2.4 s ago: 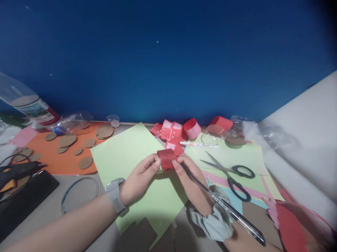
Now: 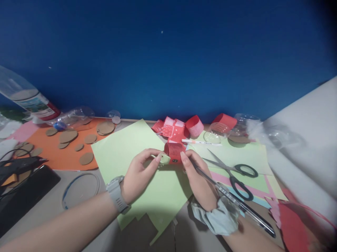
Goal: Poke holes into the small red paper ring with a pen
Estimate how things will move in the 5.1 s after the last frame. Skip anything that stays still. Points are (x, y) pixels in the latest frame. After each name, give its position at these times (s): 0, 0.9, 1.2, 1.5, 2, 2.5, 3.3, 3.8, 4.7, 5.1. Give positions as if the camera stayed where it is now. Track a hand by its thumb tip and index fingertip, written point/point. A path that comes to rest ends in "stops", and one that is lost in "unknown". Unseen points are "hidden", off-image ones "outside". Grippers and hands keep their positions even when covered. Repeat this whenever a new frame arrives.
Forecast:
small red paper ring: (175, 154) (166, 157) (165, 157) (166, 155) (171, 153) (171, 154) (170, 154) (162, 153) (167, 165) (167, 165)
black and clear pen: (232, 197) (218, 201) (210, 200) (219, 201) (223, 204) (221, 206) (219, 207) (218, 204) (237, 196) (234, 198)
left hand: (162, 155)/(164, 156) (152, 149)/(167, 156) (164, 154)/(172, 156) (170, 161)/(175, 156) (165, 158)/(161, 160) (162, 157)/(161, 163) (154, 152)/(158, 151) (163, 152)/(163, 154) (168, 162)/(167, 167) (167, 163)/(168, 167)
right hand: (181, 152)/(182, 162) (172, 159)/(173, 169) (169, 161)/(170, 170) (172, 159)/(172, 166) (176, 156)/(178, 165) (176, 157)/(177, 165) (176, 158)/(177, 166) (175, 160)/(172, 165) (181, 165)/(181, 176) (180, 165)/(179, 176)

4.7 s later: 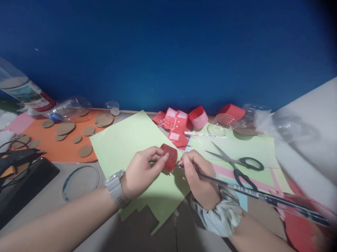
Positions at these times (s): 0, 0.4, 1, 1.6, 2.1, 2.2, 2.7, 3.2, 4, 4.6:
black and clear pen: (245, 190) (241, 192) (240, 192) (242, 193) (241, 197) (241, 196) (237, 201) (238, 203) (237, 206) (236, 206)
right hand: (184, 157)/(183, 169) (182, 158)/(181, 169) (181, 158)/(180, 170) (180, 158)/(180, 170) (178, 161)/(179, 172) (179, 160)/(180, 172) (178, 163)/(180, 174) (177, 165)/(180, 176) stops

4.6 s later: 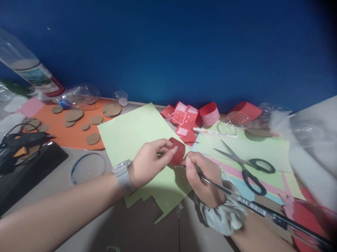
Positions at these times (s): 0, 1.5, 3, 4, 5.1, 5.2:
small red paper ring: (177, 151) (176, 142) (181, 140) (173, 149) (174, 153) (174, 154)
black and clear pen: (250, 204) (240, 194) (242, 189) (253, 183) (257, 192) (257, 192)
left hand: (178, 148)/(178, 151) (173, 140)/(174, 143) (183, 152)/(184, 150) (176, 149)/(174, 157) (177, 161)/(171, 163) (177, 161)/(171, 163)
right hand: (185, 160)/(187, 171) (205, 152)/(203, 156) (189, 143)/(187, 150) (195, 143)/(194, 152) (191, 152)/(193, 165) (191, 152)/(193, 165)

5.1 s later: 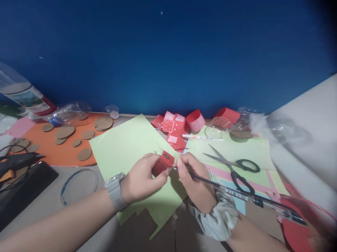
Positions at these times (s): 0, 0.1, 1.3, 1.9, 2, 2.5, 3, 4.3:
left hand: (167, 170)/(162, 172) (167, 170)/(162, 172) (171, 160)/(163, 179) (169, 161)/(163, 178) stops

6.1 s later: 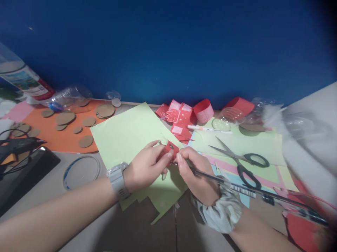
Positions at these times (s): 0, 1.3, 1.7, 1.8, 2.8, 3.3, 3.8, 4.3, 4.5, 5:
black and clear pen: (244, 191) (256, 193) (260, 193) (262, 194) (247, 180) (246, 180) (246, 180) stops
left hand: (173, 152)/(166, 166) (171, 144)/(171, 158) (172, 147)/(171, 162) (172, 148)/(171, 162) (173, 150)/(168, 163) stops
right hand: (177, 155)/(181, 168) (188, 152)/(188, 164) (190, 151)/(189, 161) (190, 151)/(188, 161) (185, 147)/(186, 160) (183, 148)/(185, 161) stops

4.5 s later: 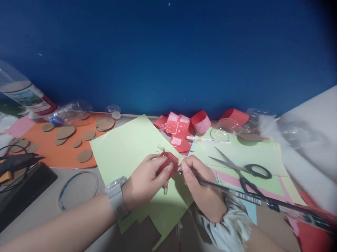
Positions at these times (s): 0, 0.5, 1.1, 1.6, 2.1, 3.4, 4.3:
black and clear pen: (249, 197) (247, 195) (247, 197) (247, 201) (246, 202) (245, 205) (246, 208)
right hand: (183, 162)/(186, 176) (183, 162)/(184, 176) (182, 163)/(183, 176) (180, 165)/(182, 178) (179, 165)/(181, 179) (178, 168)/(182, 181) (176, 169)/(179, 182)

